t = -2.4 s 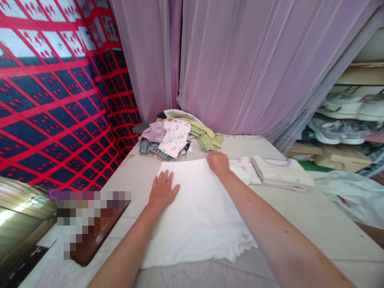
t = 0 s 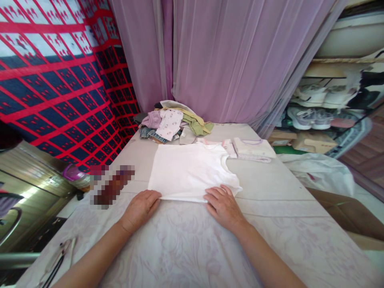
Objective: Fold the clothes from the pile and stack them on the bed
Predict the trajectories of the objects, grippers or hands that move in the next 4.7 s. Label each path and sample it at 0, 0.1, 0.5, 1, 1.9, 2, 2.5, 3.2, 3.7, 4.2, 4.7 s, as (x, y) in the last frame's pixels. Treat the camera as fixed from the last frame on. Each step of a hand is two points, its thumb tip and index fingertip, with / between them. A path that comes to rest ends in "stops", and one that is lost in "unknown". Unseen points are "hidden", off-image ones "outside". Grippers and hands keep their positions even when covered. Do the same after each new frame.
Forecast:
white T-shirt: (189, 172) (189, 171) (187, 172) (191, 166) (191, 164) (190, 164) (189, 163) (189, 163) (192, 173) stops
left hand: (158, 201)/(161, 199) (159, 200)/(161, 198) (152, 203)/(154, 199) (153, 178)/(153, 178) (155, 174)/(153, 167) (154, 174)/(153, 166) (174, 187)/(174, 174) (155, 186)/(160, 186) (151, 193)/(154, 193) (170, 190)/(170, 176) (172, 188)/(169, 175)
right hand: (207, 203)/(203, 200) (212, 199)/(206, 198) (231, 198)/(224, 187) (237, 177)/(231, 173) (232, 172)/(237, 165) (235, 170)/(239, 164) (210, 192)/(204, 180) (238, 180)/(231, 178) (246, 199)/(238, 198) (207, 201)/(201, 187) (208, 194)/(203, 187)

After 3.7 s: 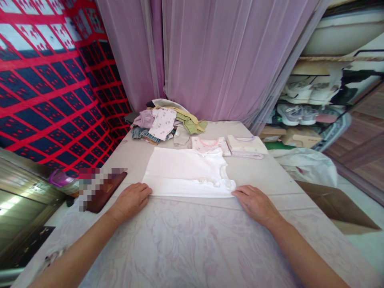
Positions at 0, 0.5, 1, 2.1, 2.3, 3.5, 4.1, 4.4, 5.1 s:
left hand: (146, 195)/(149, 195) (165, 191)/(165, 177) stops
right hand: (241, 196)/(233, 195) (203, 201)/(197, 186) (204, 193)/(199, 186) (206, 180)/(205, 175) (209, 178)/(208, 176) (224, 177)/(227, 175) stops

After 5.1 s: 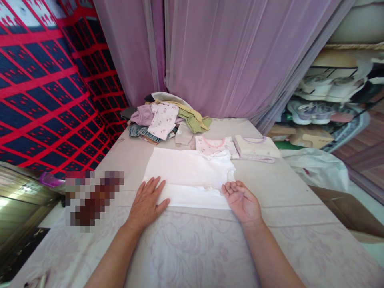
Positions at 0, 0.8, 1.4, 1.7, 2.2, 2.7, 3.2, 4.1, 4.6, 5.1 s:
white T-shirt: (188, 178) (189, 180) (189, 180) (189, 186) (191, 185) (193, 185) (191, 185) stops
left hand: (167, 199)/(165, 182) (154, 153)/(156, 147) (152, 152)/(154, 152) (148, 166)/(152, 167) (143, 167)/(152, 169) (164, 172)/(168, 170) (178, 180)/(181, 172) (153, 161)/(155, 160) (154, 158)/(153, 158) (165, 171)/(167, 163)
right hand: (235, 187)/(238, 184) (227, 158)/(228, 151) (231, 160)/(229, 157) (233, 171)/(230, 167) (239, 174)/(230, 171) (232, 166)/(224, 164) (208, 168)/(202, 164) (226, 167)/(223, 167) (232, 162)/(225, 159) (204, 166)/(201, 157)

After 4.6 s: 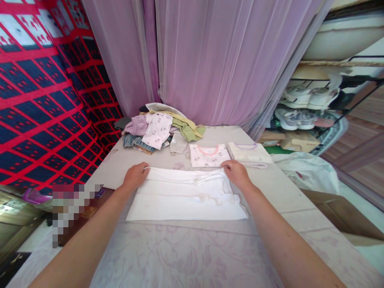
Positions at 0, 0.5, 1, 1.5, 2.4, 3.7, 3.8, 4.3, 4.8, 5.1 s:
left hand: (148, 168)/(148, 168) (160, 182)/(162, 173) (164, 185)/(165, 174) (160, 181)/(161, 172) (144, 181)/(145, 179) (160, 188)/(162, 178) (163, 190)/(165, 180) (147, 199)/(146, 196) (143, 200)/(141, 201) (143, 196)/(144, 193)
right hand: (227, 170)/(219, 167) (199, 175)/(195, 166) (189, 183)/(188, 172) (211, 181)/(207, 173) (239, 184)/(237, 174) (197, 186)/(193, 173) (190, 191)/(186, 180) (238, 193)/(240, 203) (238, 201)/(232, 197) (236, 200)/(231, 195)

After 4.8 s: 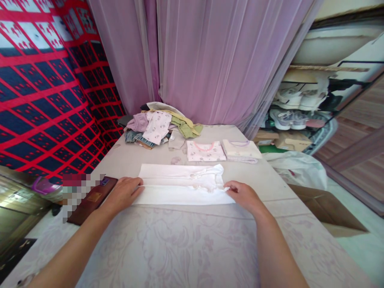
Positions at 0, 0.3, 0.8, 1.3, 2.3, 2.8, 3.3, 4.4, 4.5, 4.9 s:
white T-shirt: (182, 185) (182, 184) (181, 184) (180, 185) (179, 184) (180, 184) (179, 184) (186, 184) (187, 184) (193, 184)
left hand: (143, 187)/(141, 188) (143, 184)/(144, 183) (159, 196)/(159, 181) (145, 183)/(147, 175) (142, 179)/(138, 180) (144, 174)/(137, 180) (143, 177)/(138, 178) (155, 168)/(152, 167) (163, 167)/(160, 165) (177, 175)/(174, 172)
right hand: (228, 190)/(223, 188) (227, 190)/(223, 186) (201, 194)/(200, 182) (195, 187)/(193, 176) (207, 185)/(202, 181) (211, 186)/(206, 181) (215, 185)/(209, 180) stops

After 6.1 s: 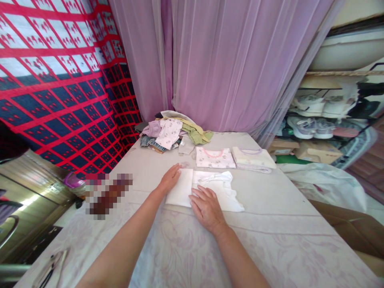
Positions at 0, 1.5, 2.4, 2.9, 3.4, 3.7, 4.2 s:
white T-shirt: (200, 185) (196, 191) (202, 192) (201, 193) (197, 180) (203, 176) (197, 189)
left hand: (178, 172)/(181, 167) (169, 175)/(172, 171) (205, 173)/(205, 172) (205, 174)/(205, 170) (206, 203)/(208, 185) (197, 180)/(201, 173) (181, 174)/(184, 171)
right hand: (194, 201)/(189, 198) (171, 198)/(169, 185) (222, 204)/(221, 202) (220, 206)/(221, 208) (208, 188)/(210, 185) (210, 193)/(212, 167) (213, 179)/(209, 166)

